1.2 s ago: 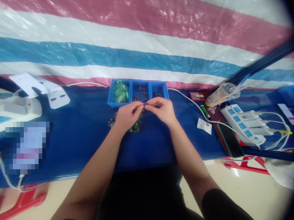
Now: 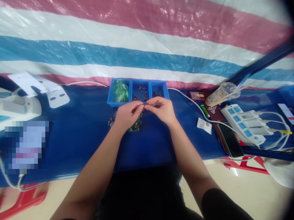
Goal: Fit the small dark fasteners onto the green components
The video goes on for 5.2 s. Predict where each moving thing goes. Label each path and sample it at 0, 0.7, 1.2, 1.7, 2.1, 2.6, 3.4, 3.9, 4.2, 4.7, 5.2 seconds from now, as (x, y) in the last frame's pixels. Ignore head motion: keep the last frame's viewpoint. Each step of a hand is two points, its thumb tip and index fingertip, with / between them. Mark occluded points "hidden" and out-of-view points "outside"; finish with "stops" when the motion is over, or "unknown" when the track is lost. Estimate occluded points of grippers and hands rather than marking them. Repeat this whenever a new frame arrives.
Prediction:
small dark fastener: hidden hidden hidden hidden hidden hidden hidden hidden (144, 122) (145, 106) (148, 106)
right hand: (145, 107)/(147, 104) (144, 107)/(145, 107) (144, 107)/(143, 105) (144, 107)/(144, 105) (147, 105)/(147, 103) (146, 105)/(148, 104) (161, 97)/(163, 94) (151, 119)/(148, 115) (152, 129)/(144, 123) (146, 116)/(145, 107) (146, 106)/(147, 104)

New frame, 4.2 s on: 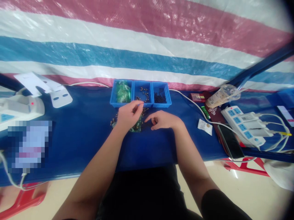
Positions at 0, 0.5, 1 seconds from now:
small dark fastener: (145, 122) (147, 106) (149, 106)
right hand: (153, 129)/(145, 123) (148, 116)/(147, 107) (148, 106)/(149, 105)

